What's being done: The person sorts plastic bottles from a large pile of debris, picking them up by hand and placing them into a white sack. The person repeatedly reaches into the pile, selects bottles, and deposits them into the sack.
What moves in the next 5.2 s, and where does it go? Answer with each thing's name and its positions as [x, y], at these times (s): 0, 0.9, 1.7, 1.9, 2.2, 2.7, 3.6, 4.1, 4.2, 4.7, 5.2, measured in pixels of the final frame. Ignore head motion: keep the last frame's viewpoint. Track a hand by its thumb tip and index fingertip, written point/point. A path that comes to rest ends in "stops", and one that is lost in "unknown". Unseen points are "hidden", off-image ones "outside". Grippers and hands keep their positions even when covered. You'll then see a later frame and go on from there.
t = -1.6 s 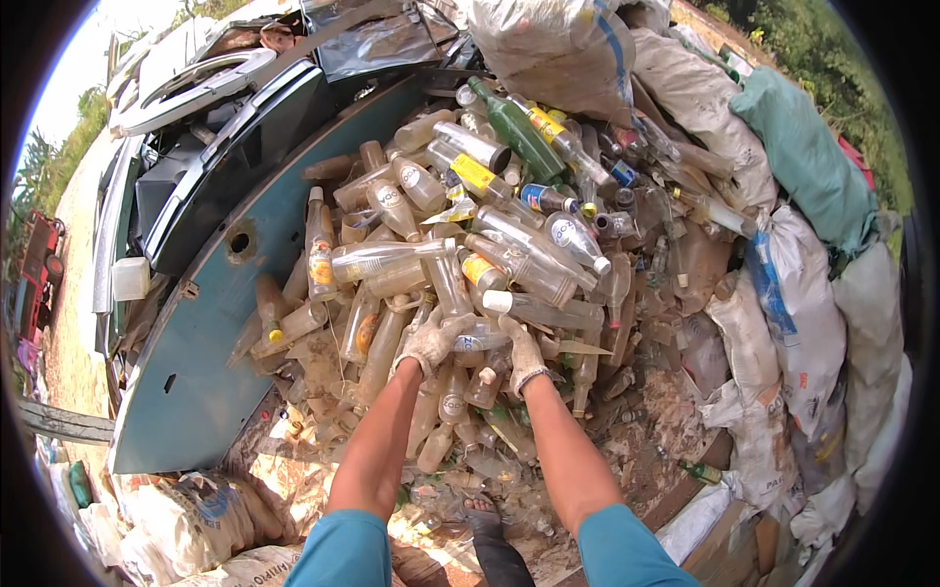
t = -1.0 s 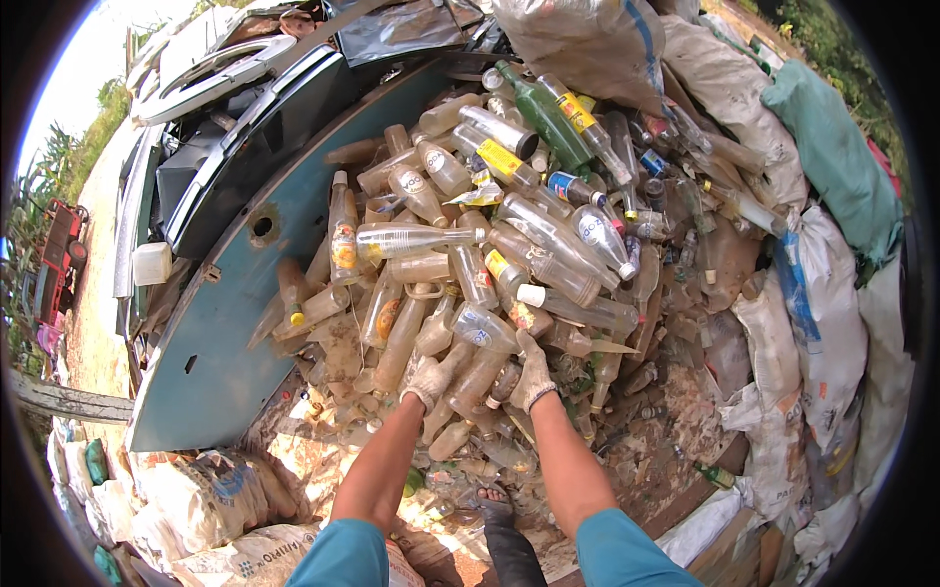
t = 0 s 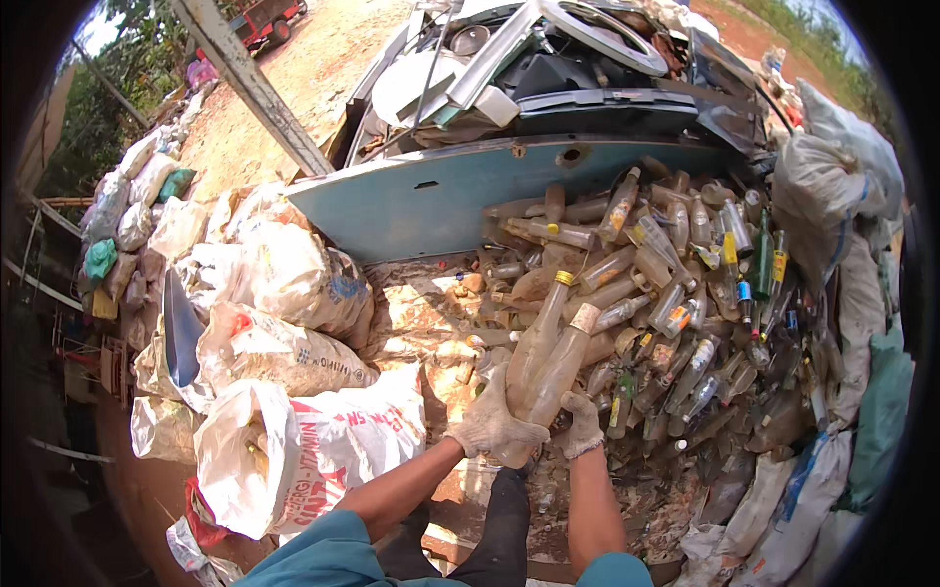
white woven sack with red print: [308, 452] [308, 452] [304, 459] [281, 463] [293, 448] [299, 473] [309, 441] [320, 448] [328, 456] [300, 431] [301, 437]
bunch of dusty clear bottles: [546, 364] [287, 465] [294, 454] [294, 451] [295, 444] [257, 467] [257, 467] [257, 467] [257, 467] hidden hidden
left hand: [546, 438]/[506, 366] [297, 467]/[310, 466] [220, 419]/[222, 425] [195, 419]/[200, 425] [216, 452]/[210, 446] [231, 525]/[232, 524] [220, 501]/[201, 484] [273, 571]/[284, 564] [276, 578]/[282, 563] [264, 556]/[257, 520] [405, 545]/[401, 509]
right hand: [564, 402]/[550, 373] [297, 452]/[308, 417] [294, 453]/[323, 427] [285, 451]/[302, 425] [282, 445]/[309, 415] [302, 528]/[314, 497] [278, 392]/[291, 368] [303, 520]/[307, 493] [320, 536]/[324, 508] [204, 466]/[211, 441] [489, 544]/[512, 534]

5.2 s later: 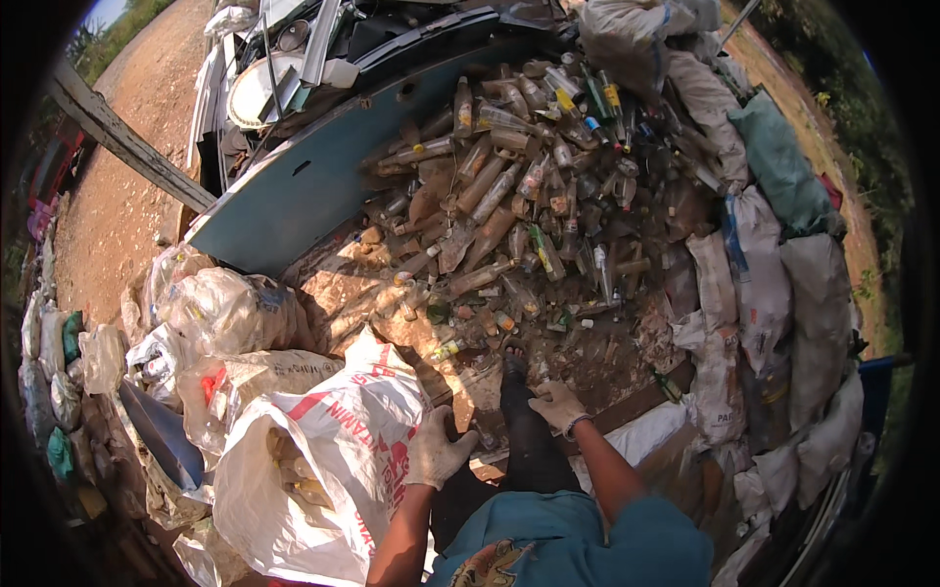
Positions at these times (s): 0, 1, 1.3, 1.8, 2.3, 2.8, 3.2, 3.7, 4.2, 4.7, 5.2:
white woven sack with red print: [323, 470] [323, 470] [323, 470] [323, 470] [323, 470] [323, 470] [323, 470] [323, 470] [323, 470] [369, 422] [382, 413]
clear bottle with white cap: [602, 271] [569, 291] [578, 248] [573, 261] [569, 271] [549, 313] [512, 283] [256, 493] [345, 481] hidden hidden
clear bottles, one with yellow-green label: hidden [487, 335] [504, 310] [515, 309] [546, 279] [543, 332] [514, 344] [295, 493] [383, 468] [384, 460] [384, 460]
left hand: [473, 437]/[446, 413] [485, 333]/[482, 313] [492, 310]/[496, 288] [517, 303]/[519, 300] [554, 285]/[549, 274] [548, 338]/[536, 325] [509, 398]/[483, 365] [309, 510]/[285, 501] [362, 498]/[374, 468] [454, 509]/[429, 499] [410, 499]/[420, 506]
right hand: [529, 402]/[539, 387] [566, 321]/[578, 296] [567, 246]/[573, 237] [569, 262]/[566, 250] [575, 258]/[564, 254] [560, 318]/[540, 319] [470, 330]/[450, 326] [239, 507]/[225, 489] [348, 486]/[323, 459] [324, 441]/[302, 424] [418, 435]/[430, 421]

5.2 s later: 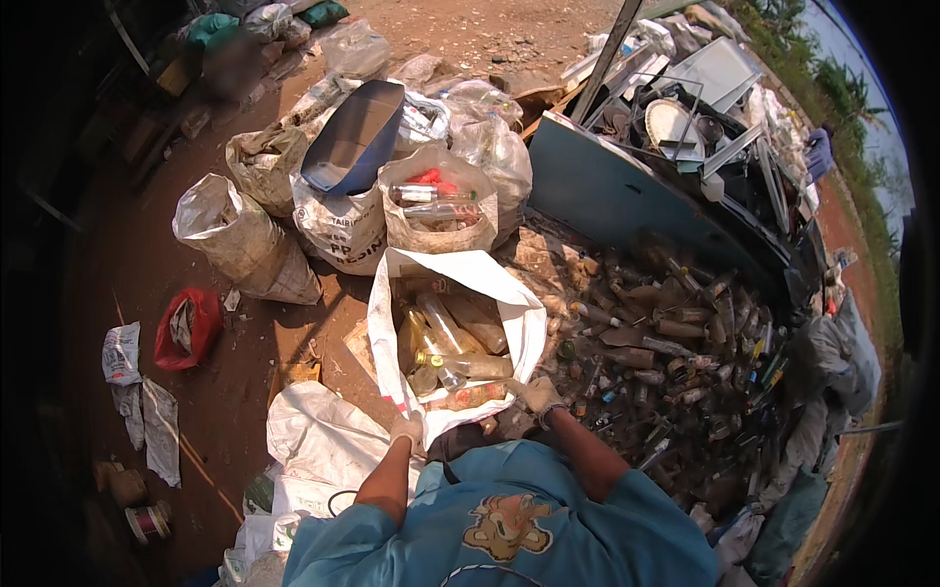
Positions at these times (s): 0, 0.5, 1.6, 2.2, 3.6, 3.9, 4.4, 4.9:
white woven sack with red print: [455, 345] [437, 340] [420, 327] [435, 312] stops
wide brown-stained bottle: [622, 353] [622, 353] [622, 353] [622, 353] [617, 362] [651, 367] [645, 378] [665, 377]
clear bottle with white label: [653, 449] [653, 449] [653, 449] [653, 449] [652, 449] [664, 438] [706, 416] [682, 404]
left hand: [418, 408]/[404, 419] [375, 437]/[360, 459] [326, 380]/[298, 343] [485, 393]/[507, 356] [615, 373]/[621, 350] [645, 370]/[662, 357] [646, 385]/[651, 368] [669, 385]/[671, 361]
right hand: [513, 386]/[521, 389] [544, 374]/[537, 375] [511, 303]/[536, 271] [575, 313]/[582, 306] [642, 454]/[651, 456] [649, 448]/[661, 445] [686, 422]/[701, 421] [678, 405]/[678, 387]

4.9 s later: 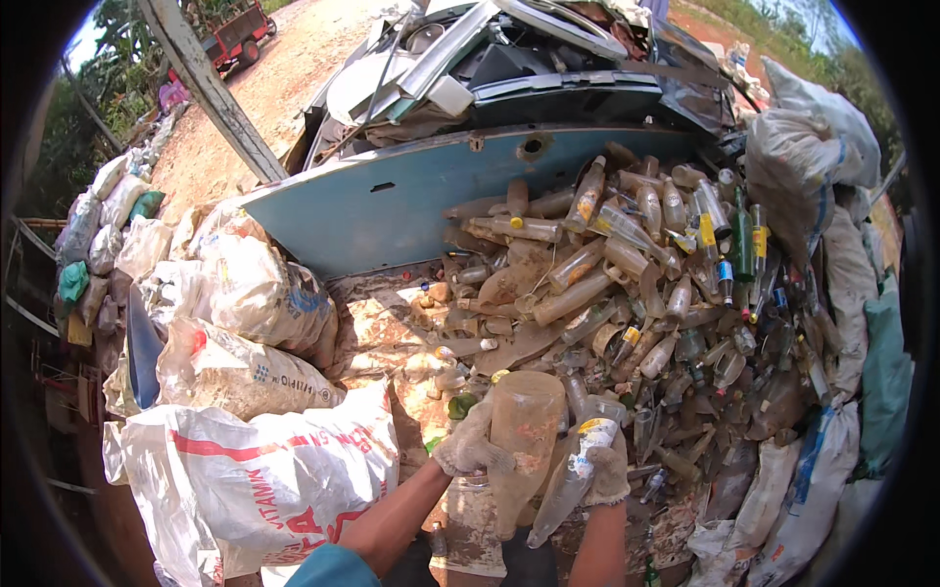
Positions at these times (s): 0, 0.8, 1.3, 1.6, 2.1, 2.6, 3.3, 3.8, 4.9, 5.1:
white woven sack with red print: [257, 484] [257, 484] [257, 484] [257, 484] [229, 481] [198, 507] [348, 512] stops
wide brown-stained bottle: [523, 437] [158, 488] [215, 475] [215, 475] [215, 475] [215, 475] hidden hidden hidden hidden
clear bottle with white label: [579, 467] [179, 470] [229, 446] [203, 449] [203, 449] hidden hidden hidden hidden hidden
long dusty bottle and white-capped bottle: [573, 298] [573, 298] [573, 298] [573, 298] [573, 298] [573, 298] [573, 298] [573, 298] [554, 329] [558, 359]
left hand: [514, 463]/[529, 399] [146, 476]/[154, 460] [243, 496]/[232, 469] [239, 522]/[227, 492] [162, 500]/[167, 508] [176, 511]/[154, 483] [450, 379]/[448, 333] [571, 320]/[562, 281] [559, 328]/[548, 315] [555, 352]/[551, 346]
right hand: [589, 454]/[590, 410] [161, 454]/[164, 412] [271, 468]/[288, 443] [264, 502]/[278, 483] [303, 556]/[300, 539] [242, 445]/[246, 422] [544, 461]/[548, 465] [679, 350]/[676, 353] [713, 408]/[715, 401] [725, 418]/[717, 409]

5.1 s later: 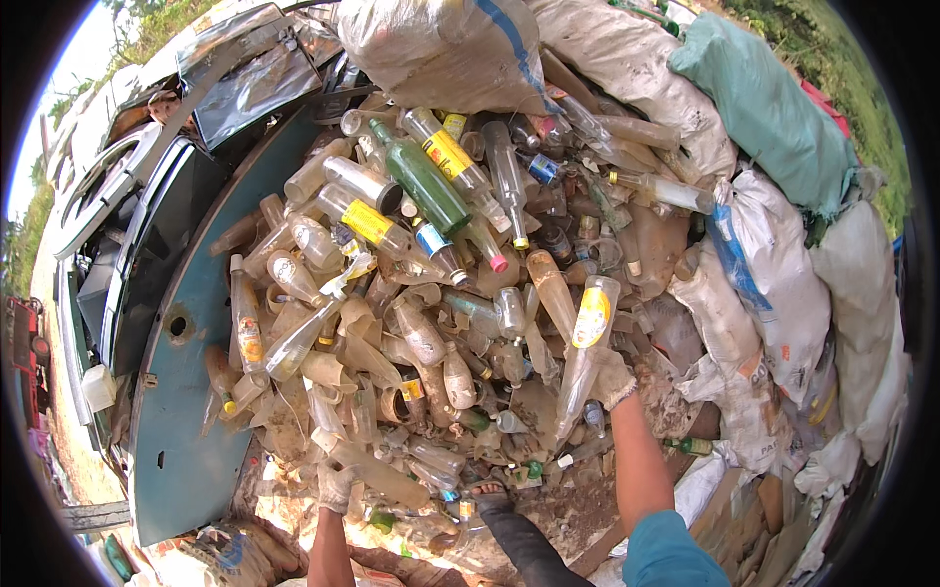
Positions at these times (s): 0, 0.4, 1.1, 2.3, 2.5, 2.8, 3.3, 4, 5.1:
long dusty bottle and white-capped bottle: [367, 467] [353, 573] hidden hidden hidden hidden hidden hidden hidden
clear bottle with yellow-orange label: [586, 352] [552, 438] hidden hidden hidden hidden hidden hidden hidden
left hand: [358, 466]/[353, 457] outside/[319, 565] unknown
right hand: [588, 354]/[573, 340] [547, 460]/[550, 407] unknown

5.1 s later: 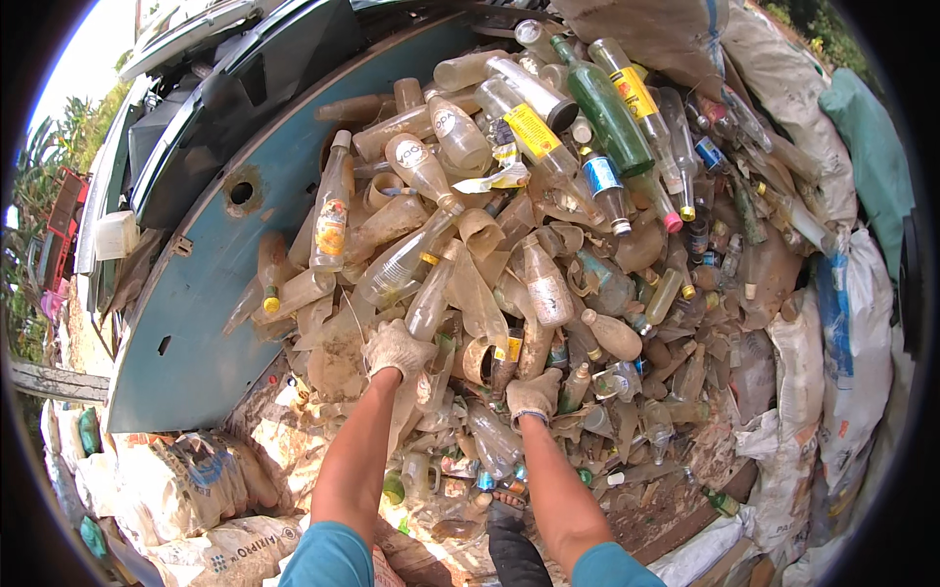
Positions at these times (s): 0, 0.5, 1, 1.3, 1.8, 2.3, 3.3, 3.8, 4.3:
dusty clear bottles with white caps: [426, 301] [437, 274] [430, 334] [428, 366] [422, 377] [405, 415] hidden outside outside
brown-stained bottle with worn label: [533, 352] [530, 385] [490, 308] [464, 324] [461, 340] [466, 387] hidden hidden outside
clear bottle with green-white label: hidden hidden hidden hidden hidden [503, 347] hidden outside outside
left hand: [437, 354]/[402, 333] [430, 338]/[415, 286] [455, 391]/[442, 352] [455, 387]/[453, 361] [432, 382]/[446, 354] [419, 430]/[435, 405] unknown
right hand: [517, 382]/[548, 375] [531, 410]/[518, 396] [501, 369]/[517, 322] [497, 362]/[509, 325] [479, 371]/[495, 342] [492, 374]/[512, 387] unknown

